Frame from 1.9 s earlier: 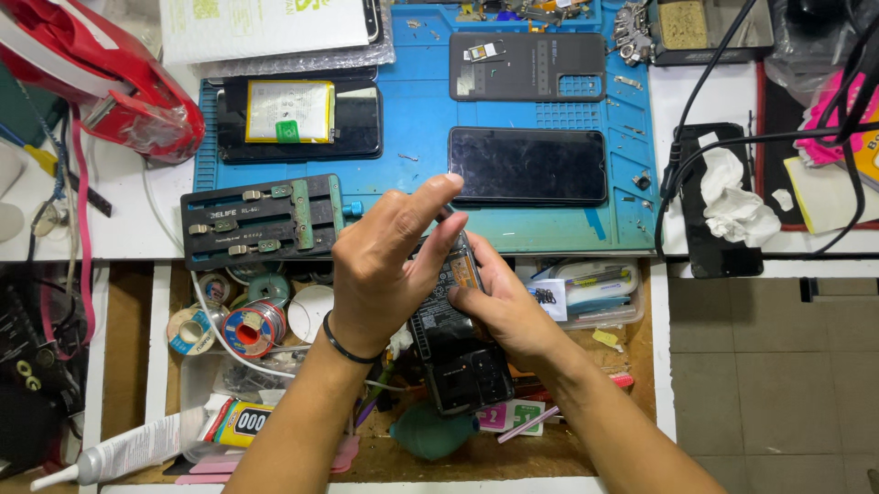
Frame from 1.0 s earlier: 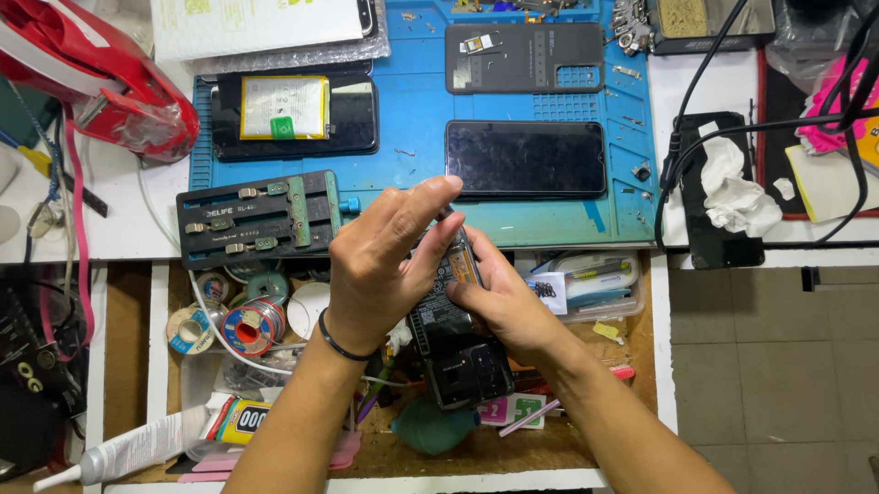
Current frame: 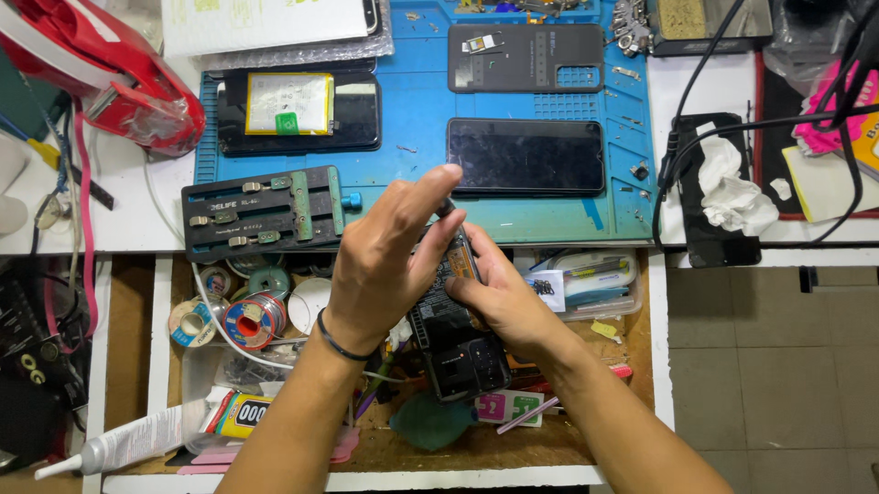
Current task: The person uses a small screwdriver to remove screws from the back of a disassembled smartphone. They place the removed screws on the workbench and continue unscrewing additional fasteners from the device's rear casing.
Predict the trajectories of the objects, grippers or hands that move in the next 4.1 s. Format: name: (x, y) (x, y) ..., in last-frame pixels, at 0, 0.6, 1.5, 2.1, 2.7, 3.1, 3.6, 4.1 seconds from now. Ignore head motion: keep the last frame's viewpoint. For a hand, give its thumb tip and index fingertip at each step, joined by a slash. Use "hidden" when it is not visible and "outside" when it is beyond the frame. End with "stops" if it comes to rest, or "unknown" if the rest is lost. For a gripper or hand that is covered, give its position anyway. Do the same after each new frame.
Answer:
opened black smartphone with exposed orange-labelled battery: (452, 314) (449, 314) (449, 314) (472, 326) (464, 341) (470, 341) stops
small black precision screwdriver: (444, 207) (465, 27) (403, 47) (372, 216) (405, 233) hidden hidden hidden
left hand: (459, 213)/(447, 174) (479, 36)/outside (421, 50)/(400, 2) (399, 218)/(364, 207) (379, 254)/(414, 214) (366, 277)/(410, 218) (358, 269)/(421, 216) (364, 275)/(408, 219)
right hand: (444, 281)/(432, 224) (445, 283)/(433, 229) (448, 282)/(432, 229) (465, 301)/(431, 235) (453, 321)/(415, 260) (459, 322)/(416, 259) stops

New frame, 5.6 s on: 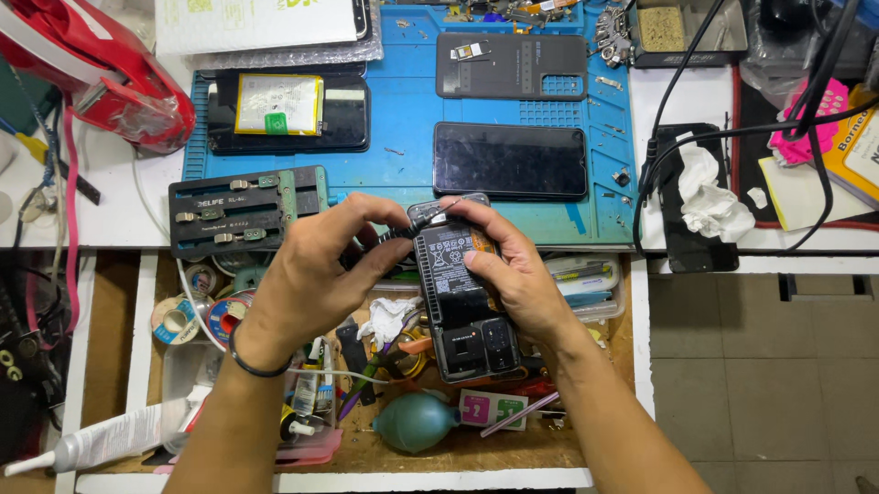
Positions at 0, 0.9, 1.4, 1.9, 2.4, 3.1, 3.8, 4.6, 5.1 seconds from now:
opened black smartphone with exposed orange-labelled battery: (463, 290) (464, 283) (455, 291) (448, 298) (450, 299) (453, 299) (440, 292) stops
small black precision screwdriver: (390, 237) (384, 258) (355, 224) (367, 252) (368, 247) (376, 232) (377, 243) (357, 227) (387, 223)
left hand: (407, 246)/(402, 224) (403, 269)/(403, 255) (377, 239)/(294, 163) (394, 271)/(335, 221) (393, 264)/(336, 211) (401, 246)/(360, 200) (396, 258)/(352, 232) (379, 240)/(336, 205) (416, 250)/(378, 201)
right hand: (465, 257)/(447, 209) (460, 242)/(461, 248) (448, 251)/(445, 263) (459, 245)/(450, 279) (459, 248)/(452, 280) (450, 249)/(451, 282) (438, 270)/(462, 183) (434, 274)/(440, 205) (438, 270)/(432, 220)

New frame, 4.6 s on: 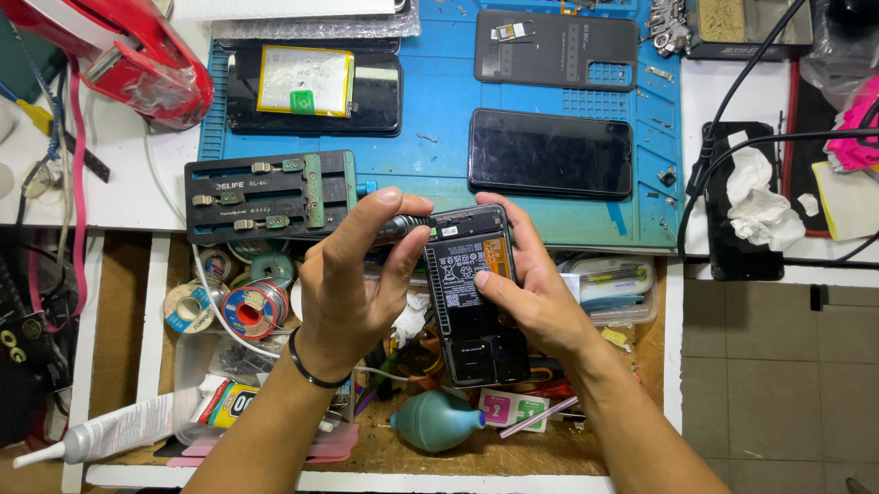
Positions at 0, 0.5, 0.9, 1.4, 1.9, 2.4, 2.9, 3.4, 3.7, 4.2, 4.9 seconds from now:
small black precision screwdriver: (404, 224) (435, 220) (458, 198) (461, 199) (462, 203) (442, 187) (462, 200) (439, 184) (448, 187) stops
left hand: (422, 238)/(386, 200) (460, 249)/(433, 197) (471, 219)/(478, 163) (455, 201)/(492, 161) (463, 213)/(484, 171) (468, 190)/(441, 139) (450, 210)/(480, 173) (475, 191)/(435, 135) (464, 189)/(458, 150) (478, 185)/(444, 137) (448, 206)/(450, 164)
right hand: (474, 274)/(478, 198) (476, 270)/(468, 215) (478, 268)/(468, 208) stops

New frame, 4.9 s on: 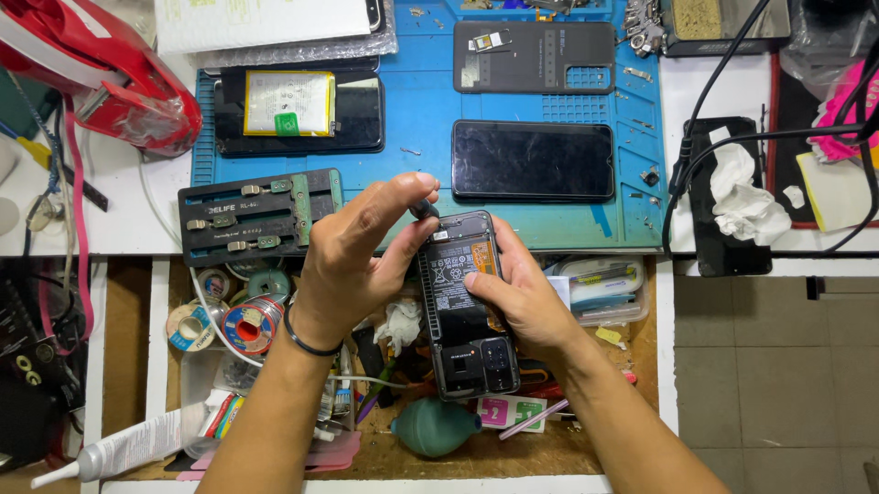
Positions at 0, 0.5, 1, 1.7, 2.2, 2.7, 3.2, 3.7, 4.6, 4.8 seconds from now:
opened black smartphone with exposed orange-labelled battery: (467, 303) (467, 303) (468, 304) (471, 305) (470, 305) (469, 303) (525, 265) (488, 292) (484, 301) (480, 298)
small black precision screwdriver: (424, 210) (425, 203) (431, 212) (444, 221) (420, 199) (417, 209) (379, 202) (355, 219) (378, 255) (408, 271)
left hand: (427, 221)/(423, 183) (448, 197)/(422, 163) (444, 222)/(433, 188) (447, 226)/(454, 197) (445, 195)/(416, 162) (433, 223)/(407, 181) (404, 207)/(370, 170) (385, 228)/(320, 196) (414, 267)/(328, 232) (439, 285)/(372, 259)
right hand: (462, 275)/(457, 216) (463, 275)/(454, 219) (462, 274)/(457, 218) (464, 274)/(456, 220) (463, 275)/(456, 219) (463, 274)/(457, 217) (535, 240)/(537, 169) (489, 258)/(475, 256) (482, 254)/(469, 264) (486, 249)/(484, 274)

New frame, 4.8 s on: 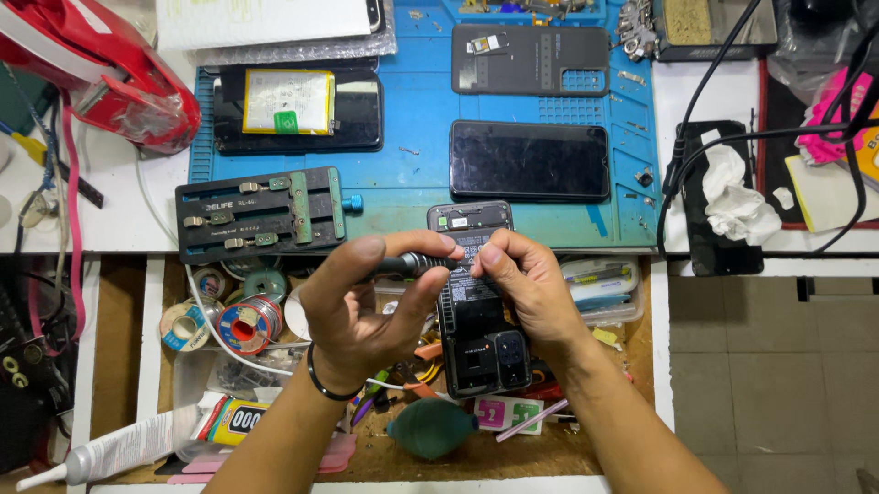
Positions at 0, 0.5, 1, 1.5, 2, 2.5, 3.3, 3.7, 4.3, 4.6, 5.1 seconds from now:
opened black smartphone with exposed orange-labelled battery: (478, 298) (475, 306) (478, 303) (478, 303) (479, 298) (474, 299) (462, 307) (458, 316) stops
small black precision screwdriver: (409, 263) (431, 269) (437, 268) (431, 265) (436, 256) (392, 252) (414, 234) (428, 226) (435, 218) (440, 225) (446, 223)
left hand: (439, 280)/(375, 249) (462, 280)/(416, 238) (468, 278)/(423, 239) (465, 273)/(417, 234) (466, 261)/(417, 219) (432, 263)/(359, 222) (437, 239)/(401, 209) (461, 236)/(428, 188) (484, 248)/(449, 181) (483, 243)/(463, 189) (442, 231)/(464, 201)
right hand: (484, 249)/(481, 274) (488, 247)/(476, 286) (487, 245)/(477, 280) (483, 245)/(474, 278) (493, 237)/(483, 273) (485, 267)/(515, 173) (464, 281)/(479, 195) (452, 285)/(447, 224) stops

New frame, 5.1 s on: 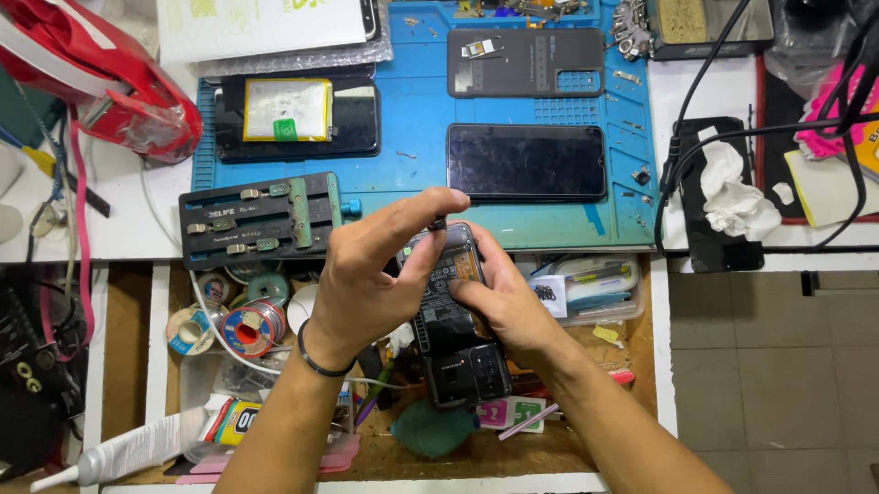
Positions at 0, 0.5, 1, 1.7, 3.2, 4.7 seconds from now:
small black precision screwdriver: (438, 222) (420, 210) (426, 215) (426, 216) (432, 209) (440, 228)
left hand: (435, 231)/(455, 200) (445, 209)/(428, 172) (445, 214)/(434, 183) (455, 213)/(425, 174) (453, 210)/(437, 175) (471, 244)/(441, 196)

